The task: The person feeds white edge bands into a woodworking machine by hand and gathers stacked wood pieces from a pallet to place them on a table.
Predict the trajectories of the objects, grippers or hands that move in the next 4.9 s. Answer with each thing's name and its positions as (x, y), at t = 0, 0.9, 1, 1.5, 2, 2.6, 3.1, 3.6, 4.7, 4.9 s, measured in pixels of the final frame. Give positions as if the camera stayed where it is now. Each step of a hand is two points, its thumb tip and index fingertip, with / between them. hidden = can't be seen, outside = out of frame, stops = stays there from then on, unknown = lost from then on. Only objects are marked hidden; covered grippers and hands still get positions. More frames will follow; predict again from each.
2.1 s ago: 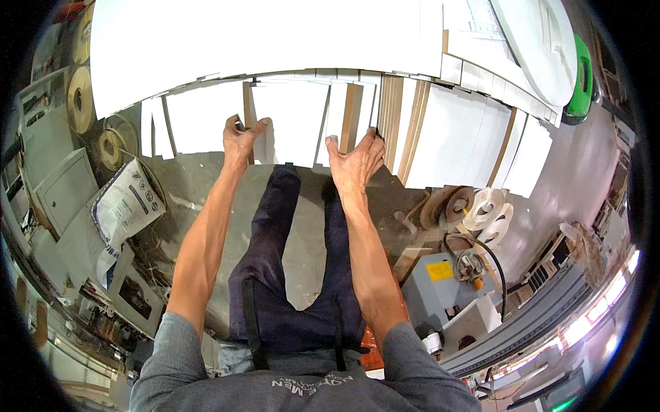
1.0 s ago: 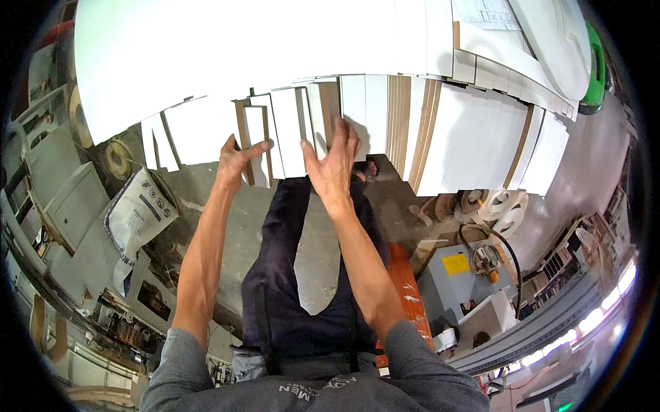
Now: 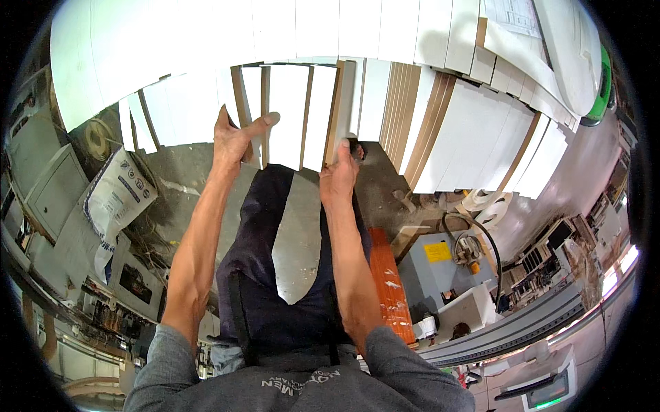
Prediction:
bunch of white wood strips: (290, 115) (277, 136) (273, 148) (304, 251) (400, 344) (383, 355) stops
white wood strip: hidden hidden hidden hidden hidden hidden (406, 350) (405, 367) (496, 343) (495, 340)
left hand: (272, 121)/(243, 107) (263, 149)/(235, 126) (257, 163)/(231, 136) (284, 274)/(254, 216) (389, 348)/(401, 313) (384, 356)/(393, 344) (395, 354)/(399, 347) (398, 374)/(409, 363) (503, 336)/(507, 340) (505, 334)/(509, 335)
right hand: (346, 140)/(335, 147) (277, 174)/(276, 156) (275, 189)/(272, 167) (306, 297)/(297, 256) (371, 369)/(379, 334) (373, 361)/(369, 346) (369, 358)/(358, 350) (359, 348)/(356, 347) (490, 347)/(488, 338) (494, 344)/(490, 334)

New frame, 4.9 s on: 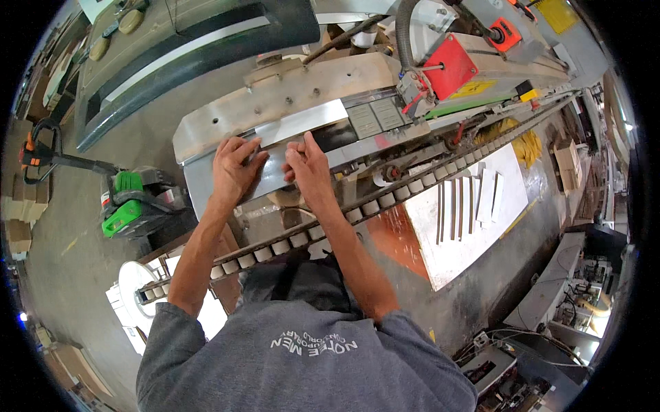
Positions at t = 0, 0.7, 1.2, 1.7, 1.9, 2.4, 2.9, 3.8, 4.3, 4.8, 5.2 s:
white wood strip: (297, 124) (352, 106) (348, 97) (331, 104) hidden hidden hidden hidden hidden hidden hidden
white wood strip: (498, 196) (498, 196) (498, 196) (484, 187) (485, 190) (492, 182) (336, 173) (300, 125) (316, 117) (363, 104) hidden
left hand: (262, 156)/(257, 141) (320, 126)/(319, 122) (343, 114)/(339, 111) (318, 140)/(318, 130) (337, 163)/(330, 154) (362, 178)/(366, 170) (305, 197)/(310, 180) (270, 157)/(267, 141) (281, 141)/(280, 133) (343, 120)/(343, 115) (378, 102)/(375, 96)
right hand: (289, 150)/(303, 134) (344, 124)/(345, 128) (416, 180)/(419, 160) (476, 195)/(485, 192) (482, 196)/(490, 196) (486, 190)/(484, 189) (340, 198)/(339, 183) (294, 144)/(298, 138) (309, 133)/(312, 136) (363, 115)/(365, 119) (457, 171)/(462, 160)

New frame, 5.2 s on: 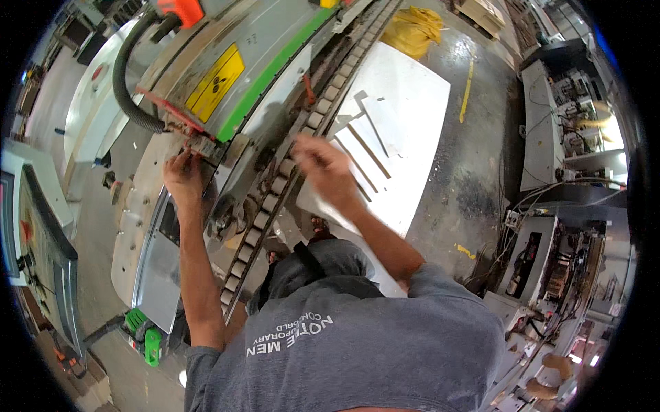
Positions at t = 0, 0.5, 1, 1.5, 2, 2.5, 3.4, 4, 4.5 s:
white wood strip: hidden (383, 126) (278, 186) (178, 223) (168, 211) (167, 212) (185, 168) hidden hidden
white wood strip: hidden hidden hidden hidden hidden hidden hidden (386, 121) (398, 128)
left hand: (196, 156)/(191, 152) (204, 222)/(202, 217) (259, 241)/(245, 220) (173, 242)/(167, 237) (168, 247)/(159, 241) (167, 247)/(159, 242) (185, 195)/(181, 190) (202, 173)/(198, 165) (211, 200)/(208, 190)
right hand: (299, 157)/(297, 141) (375, 135)/(387, 122) (274, 206)/(279, 191) (189, 247)/(186, 221) (173, 236)/(178, 223) (172, 235)/(179, 225) (192, 183)/(200, 178) (381, 125)/(387, 112) (398, 131)/(404, 133)

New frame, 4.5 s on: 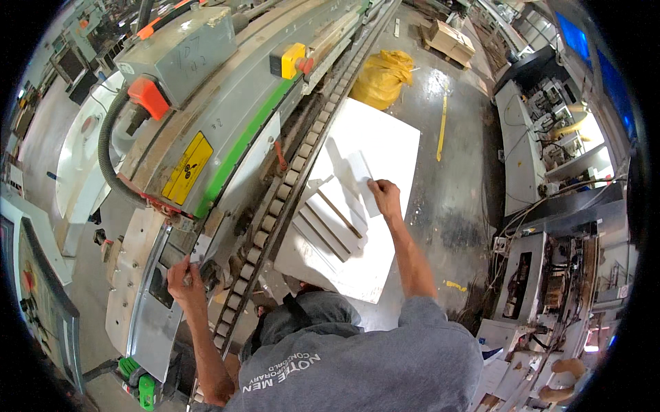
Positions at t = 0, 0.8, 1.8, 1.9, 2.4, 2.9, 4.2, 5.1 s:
white wood strip: (364, 183) (164, 287) (155, 269) (157, 265) (167, 236) hidden hidden hidden
white wood strip: hidden (356, 186) (356, 186) (356, 186) (356, 186) (356, 186) (157, 280) (152, 278)
left hand: (192, 267)/(188, 258) (173, 314)/(154, 302) (157, 301)/(146, 294) (158, 297)/(147, 290) (169, 262)/(162, 255) (176, 238)/(168, 228) (164, 306)/(148, 297) (156, 304)/(145, 299)
right hand: (364, 186)/(371, 187) (181, 305)/(179, 283) (160, 291)/(164, 274) (161, 287)/(166, 272) (174, 253)/(178, 246) (336, 175)/(341, 166) (171, 295)/(174, 269) (161, 296)/(164, 280)

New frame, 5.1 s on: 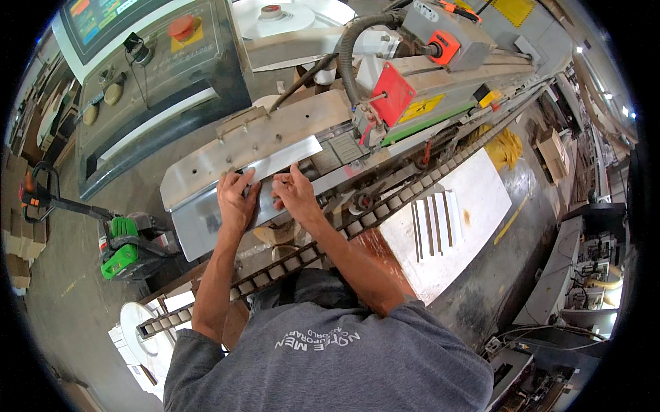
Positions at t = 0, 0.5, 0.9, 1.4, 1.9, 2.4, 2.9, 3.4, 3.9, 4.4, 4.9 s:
white wood strip: (282, 160) (296, 152) (332, 139) hidden hidden hidden hidden hidden hidden hidden hidden
white wood strip: hidden hidden hidden (449, 211) (459, 222) (344, 192) (277, 161) (278, 160) (287, 156) (322, 140) hidden
left hand: (256, 185)/(252, 172) (270, 177)/(266, 165) (312, 159)/(311, 148) (335, 150)/(333, 137) (327, 177)/(326, 165) (317, 218)/(320, 202) (250, 193)/(245, 175) (252, 188)/(247, 174) (258, 184)/(254, 170) (301, 162)/(297, 150) (333, 138)/(332, 127)
right hand: (275, 180)/(281, 172) (289, 170)/(294, 165) (331, 150)/(333, 150) (441, 207)/(450, 198) (455, 225)/(457, 226) (342, 203)/(336, 198) (276, 182)/(280, 175) (274, 179)/(280, 181) (278, 177)/(285, 178) (318, 155)/(322, 154) (435, 198)/(439, 189)

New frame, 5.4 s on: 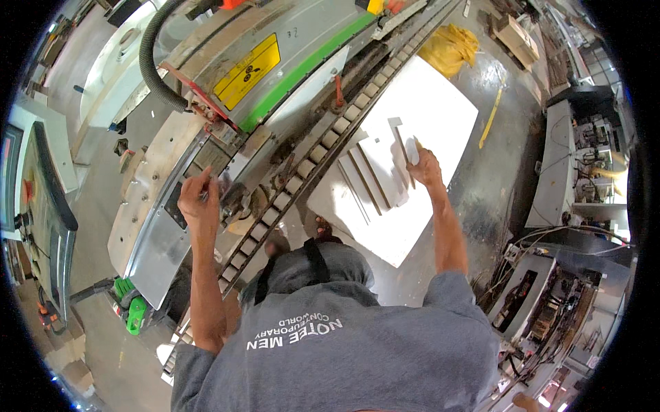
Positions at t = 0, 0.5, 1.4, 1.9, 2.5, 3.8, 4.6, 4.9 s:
white wood strip: (409, 150) (273, 193) (175, 188) (172, 190) (188, 166) hidden hidden hidden
white wood strip: hidden hidden hidden hidden hidden (392, 156) (173, 203) (170, 196)
left hand: (214, 180)/(209, 168) (254, 239)/(250, 222) (170, 227)/(158, 217) (165, 223)/(154, 214) (178, 203)/(168, 193) (221, 190)/(215, 178) (176, 237)/(163, 223) (166, 231)/(154, 222)
right hand: (409, 166)/(420, 155) (265, 211)/(267, 198) (178, 215)/(188, 188) (170, 222)/(181, 192) (184, 195)/(195, 189) (384, 173)/(398, 167) (186, 226)/(191, 204) (176, 220)/(187, 192)

